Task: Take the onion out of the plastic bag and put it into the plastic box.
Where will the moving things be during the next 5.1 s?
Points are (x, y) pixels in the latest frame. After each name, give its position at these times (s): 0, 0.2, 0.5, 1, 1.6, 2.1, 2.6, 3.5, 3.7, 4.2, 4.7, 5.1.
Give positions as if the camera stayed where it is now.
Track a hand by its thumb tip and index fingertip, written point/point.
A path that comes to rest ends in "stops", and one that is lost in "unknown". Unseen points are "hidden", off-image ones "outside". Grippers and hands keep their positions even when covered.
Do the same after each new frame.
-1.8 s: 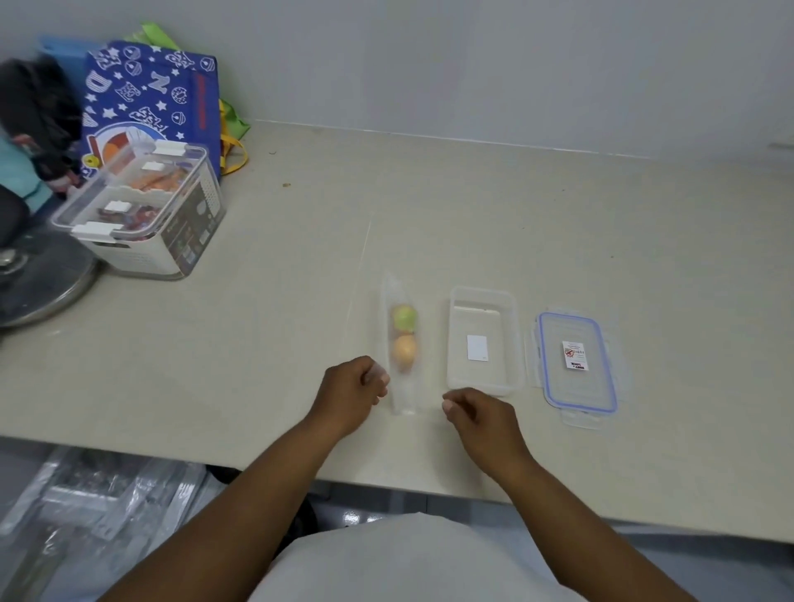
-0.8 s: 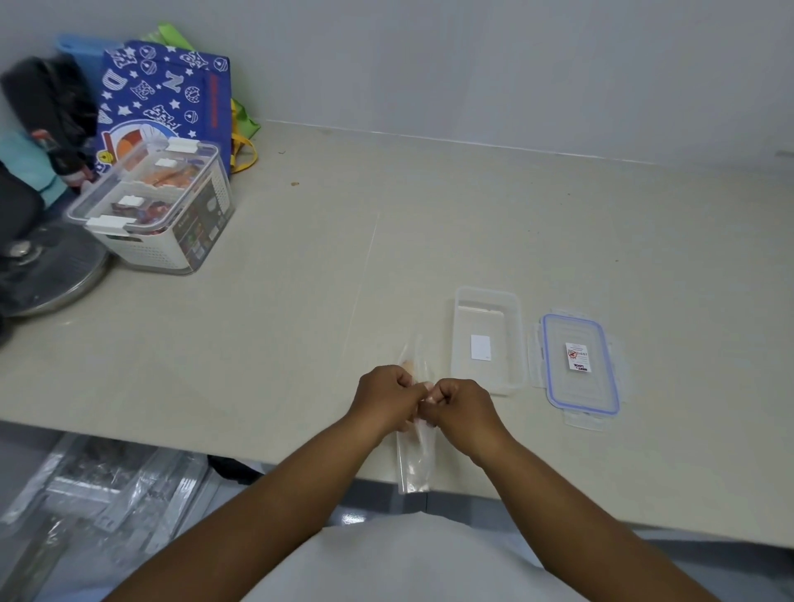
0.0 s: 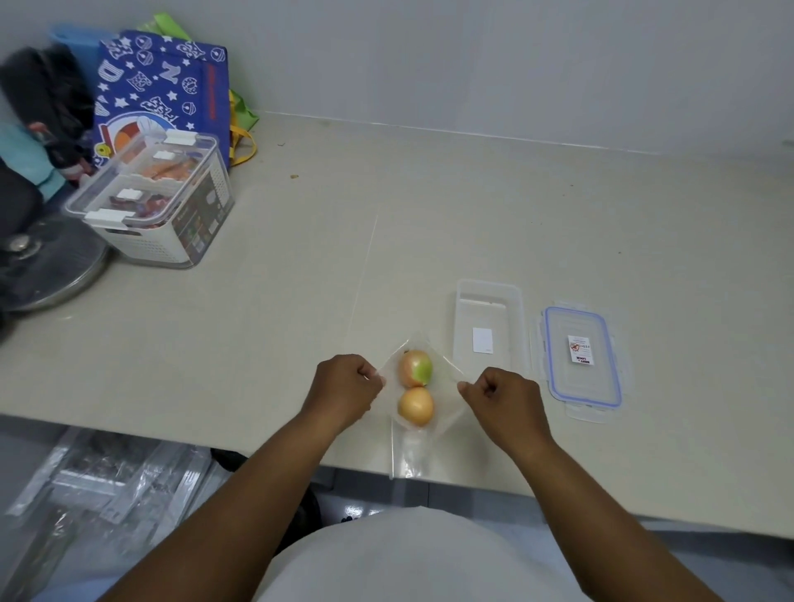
golden onion: (416, 406) (420, 407) (413, 408) (403, 407) (415, 410) (482, 326) (471, 344) (482, 343) stops
onion with green patch: (414, 369) (414, 368) (410, 365) (417, 367) (419, 368) (418, 366) (420, 364) hidden hidden (475, 319) (484, 302) (479, 313)
left hand: (382, 381)/(378, 385) (389, 392)/(388, 379) (378, 391)/(382, 377) stops
right hand: (460, 383)/(477, 404) (442, 380)/(459, 394) (419, 395)/(406, 370) (422, 417)/(412, 398) (426, 424)/(404, 387) (474, 345)/(478, 306) (477, 352)/(467, 328) (422, 410)/(414, 380) (428, 411)/(420, 395) (457, 332)/(472, 292) (468, 308)/(483, 290) (466, 315)/(478, 297)

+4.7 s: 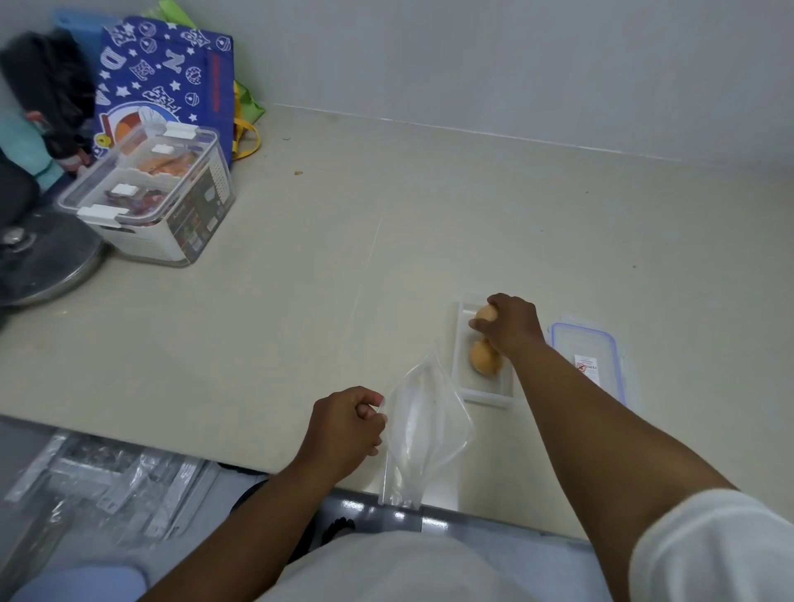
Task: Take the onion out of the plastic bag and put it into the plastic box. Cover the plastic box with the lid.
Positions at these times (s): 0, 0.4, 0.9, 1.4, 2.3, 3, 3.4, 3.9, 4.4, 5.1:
clear plastic bag: (422, 429) (419, 430) (394, 428) (374, 419) (378, 363) (370, 355) stops
onion with green patch: (488, 317) (482, 328) (503, 335) stops
blue-rimmed clear lid: (589, 364) (589, 364) (589, 364) (589, 364) (589, 364) (589, 364) (591, 377) (603, 389) (626, 381) (493, 340)
left hand: (374, 418)/(382, 407) (371, 416)/(379, 406) (368, 392)/(373, 403) (340, 423)/(326, 396) (342, 406)/(344, 365) (547, 411)/(544, 389) (586, 390)/(548, 368) (587, 388)/(556, 370) (593, 369)/(556, 342) (471, 340)/(438, 314)
right hand: (470, 323)/(487, 304) (467, 330)/(481, 312) (419, 442)/(407, 416) (387, 489)/(395, 439) (374, 432)/(384, 376) (588, 432)/(607, 412) (624, 397)/(645, 399) (633, 408)/(655, 415) (661, 405)/(675, 403) (521, 351)/(547, 337)

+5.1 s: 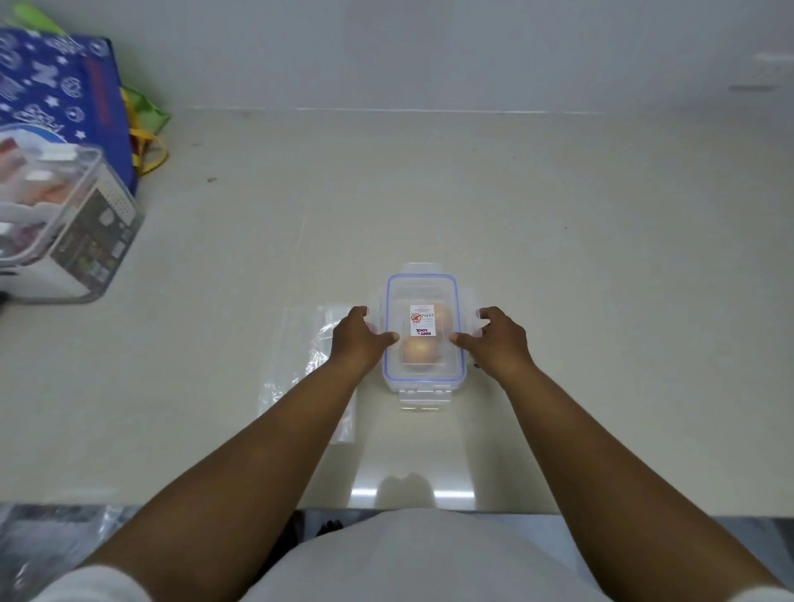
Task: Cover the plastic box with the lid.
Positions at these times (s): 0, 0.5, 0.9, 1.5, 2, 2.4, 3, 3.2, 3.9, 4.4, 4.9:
golden onion: (421, 349) (421, 349) (421, 349) (421, 349) (421, 349) (421, 353) (427, 384) (427, 383) (446, 377) (446, 371) (448, 368)
onion with green patch: (437, 318) (437, 318) (437, 318) (437, 318) (437, 318) (435, 318) (399, 352) (395, 356) (406, 373) (406, 367) (406, 360)
clear plastic box: (423, 338) (424, 342) (425, 342) (425, 342) (424, 342) (426, 342) (420, 375) (419, 377) (435, 374) (434, 368) (432, 366)
blue-rimmed clear lid: (423, 328) (425, 333) (426, 334) (425, 334) (424, 334) (426, 334) (420, 365) (420, 367) (435, 363) (435, 357) (432, 353)
left hand: (399, 332)/(365, 309) (399, 337)/(368, 318) (403, 341)/(376, 325) (410, 338)/(386, 338) (406, 336)/(389, 333) (406, 339)/(388, 342) (383, 343)/(357, 342) (385, 348)/(355, 346) (386, 359)/(366, 362) stops
right hand: (449, 334)/(477, 315) (450, 339)/(471, 303) (450, 342)/(470, 318) (445, 339)/(462, 344) (445, 337)/(456, 342) (448, 338)/(461, 341) (435, 343)/(433, 325) (463, 358)/(478, 345) (483, 361)/(502, 380) (480, 353)/(495, 363) (482, 349)/(495, 364)

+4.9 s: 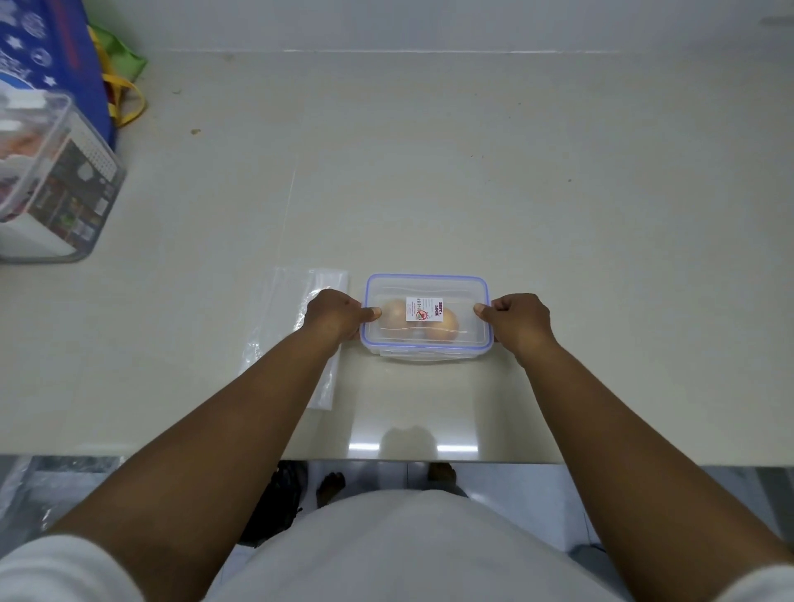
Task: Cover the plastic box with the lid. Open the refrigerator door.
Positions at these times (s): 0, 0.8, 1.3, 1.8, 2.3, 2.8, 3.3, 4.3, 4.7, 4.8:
blue-rimmed clear lid: (427, 312) (443, 304) stops
left hand: (381, 312)/(362, 320) (445, 399)/(439, 371) outside outside outside outside unknown
right hand: (477, 306)/(490, 321) (530, 489)/(547, 476) outside unknown

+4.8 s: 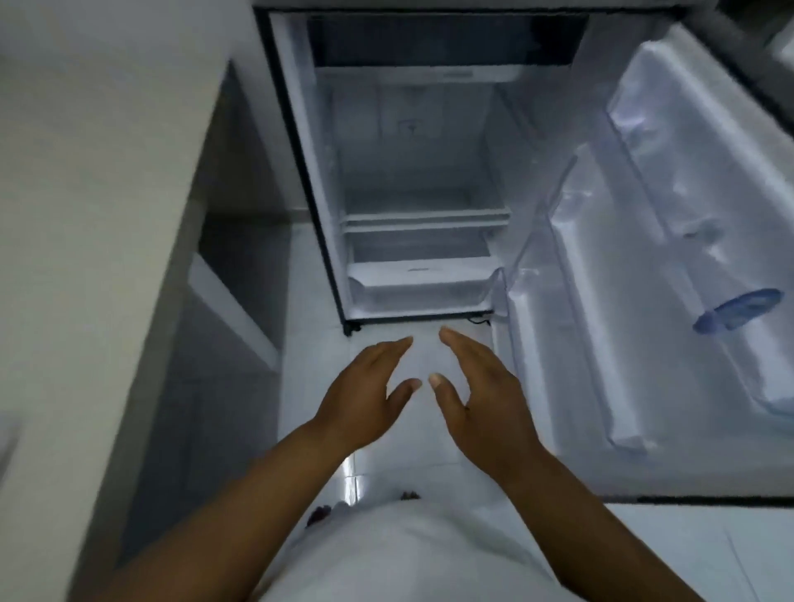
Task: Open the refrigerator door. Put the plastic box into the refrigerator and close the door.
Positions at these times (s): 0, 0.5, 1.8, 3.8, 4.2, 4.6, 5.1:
golden onion: outside outside (85, 372) (408, 193) stops
onion with green patch: outside outside (5, 394) (384, 195) (394, 189) stops
clear plastic box: outside outside (101, 393) (400, 194) stops
blue-rimmed clear lid: outside outside (93, 384) (400, 186) stops
left hand: (418, 379)/(407, 335) (6, 509)/outside outside unknown
right hand: (434, 376)/(443, 332) (82, 438)/(78, 393) (123, 340)/(119, 334) (426, 190)/(429, 196) (435, 208)/(441, 207) (450, 282)/(463, 275) (641, 488)/(659, 488)

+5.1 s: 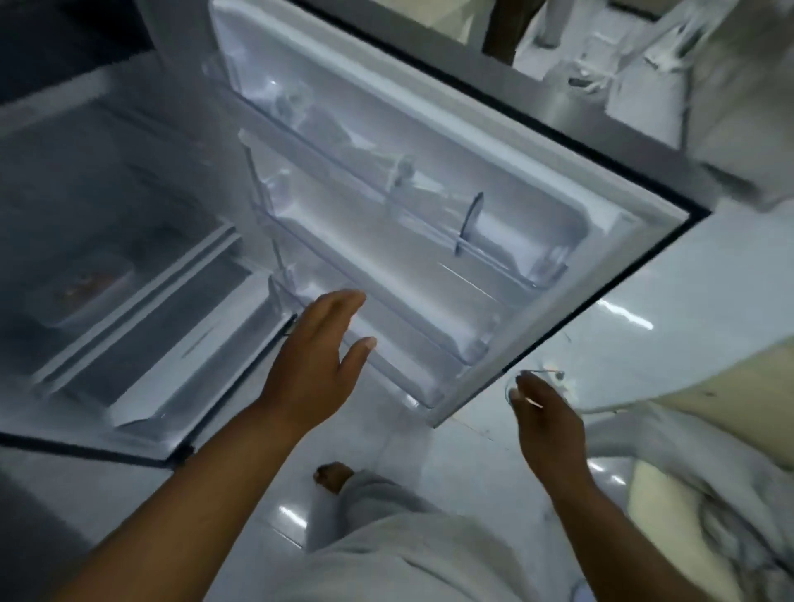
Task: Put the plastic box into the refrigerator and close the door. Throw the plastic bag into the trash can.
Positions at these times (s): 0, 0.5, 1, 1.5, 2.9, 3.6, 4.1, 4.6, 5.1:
gray lower refrigerator door: (416, 217) (420, 220) (404, 251) (319, 274) (48, 243) outside outside hidden hidden
left hand: (376, 334)/(366, 289) (451, 302)/(465, 239) (398, 342)/(369, 276) (189, 387)/(157, 312) outside outside outside unknown
right hand: (521, 388)/(526, 372) (655, 268)/(637, 248) (571, 357)/(565, 331) (363, 468)/(395, 429) outside outside outside outside outside

